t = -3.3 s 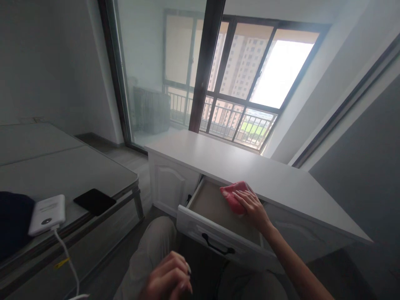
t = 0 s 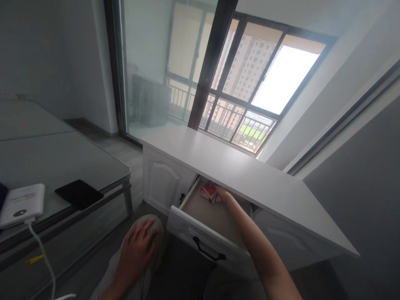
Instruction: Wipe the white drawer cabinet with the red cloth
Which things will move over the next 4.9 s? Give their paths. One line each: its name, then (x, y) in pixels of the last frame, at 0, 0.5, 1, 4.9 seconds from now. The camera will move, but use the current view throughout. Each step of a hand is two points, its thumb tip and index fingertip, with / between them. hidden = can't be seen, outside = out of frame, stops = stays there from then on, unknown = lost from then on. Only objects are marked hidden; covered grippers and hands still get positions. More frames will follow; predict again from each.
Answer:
red cloth: hidden (193, 203) (199, 218) hidden
white drawer with black handle: (210, 245) (210, 245) (210, 245) (212, 233)
left hand: (151, 237)/(156, 233) (152, 237)/(157, 234) (152, 238)/(156, 235) (213, 246)/(217, 246)

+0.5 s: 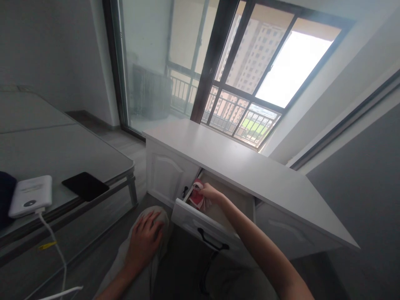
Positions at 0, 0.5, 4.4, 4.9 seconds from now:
red cloth: (198, 197) (203, 211) hidden hidden
white drawer with black handle: (212, 235) (212, 235) (216, 226) (225, 194)
left hand: (158, 228)/(163, 225) (158, 229)/(162, 226) (217, 237)/(221, 238) (230, 200)/(230, 201)
right hand: (197, 196)/(197, 194) (212, 222)/(214, 223) unknown

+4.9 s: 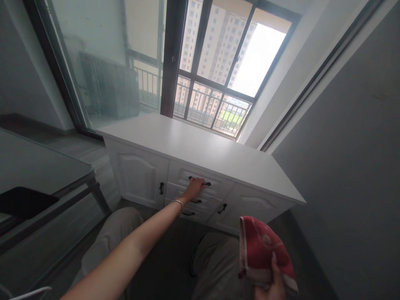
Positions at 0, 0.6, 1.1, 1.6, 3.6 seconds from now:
red cloth: hidden (240, 199) (179, 170) (208, 193) (240, 220)
left hand: (204, 187)/(204, 188) (162, 197)/(165, 193) (132, 214)/(136, 212) (132, 213)/(135, 211) (197, 208)/(197, 205)

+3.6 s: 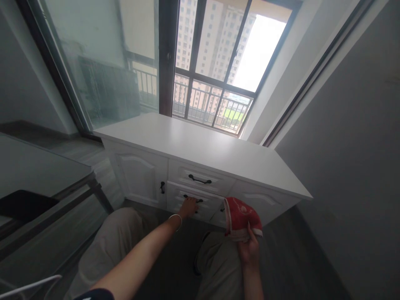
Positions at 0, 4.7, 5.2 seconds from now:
white drawer with black handle: (194, 201) (178, 233) (178, 233)
left hand: (198, 207)/(198, 204) (118, 219)/(119, 212) (121, 219)/(122, 211)

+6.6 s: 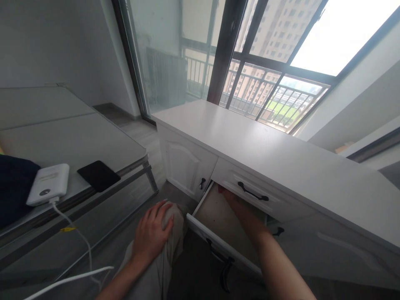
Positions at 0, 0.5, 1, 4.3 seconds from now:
red cloth: hidden hidden (245, 254) (222, 188)
left hand: (169, 214)/(171, 205) (171, 215)/(172, 205) (170, 215)/(171, 205) (171, 217)/(174, 212)

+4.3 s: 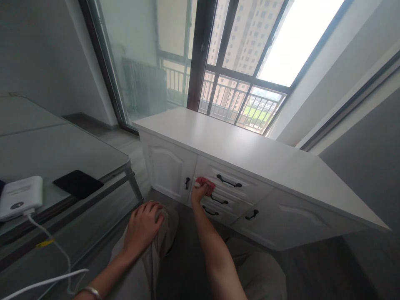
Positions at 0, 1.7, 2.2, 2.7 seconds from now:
red cloth: (206, 184) (245, 215) (316, 145) (248, 153)
right hand: (197, 187)/(199, 181) (253, 218)/(254, 214) (297, 155)/(302, 153) (253, 164)/(249, 159)

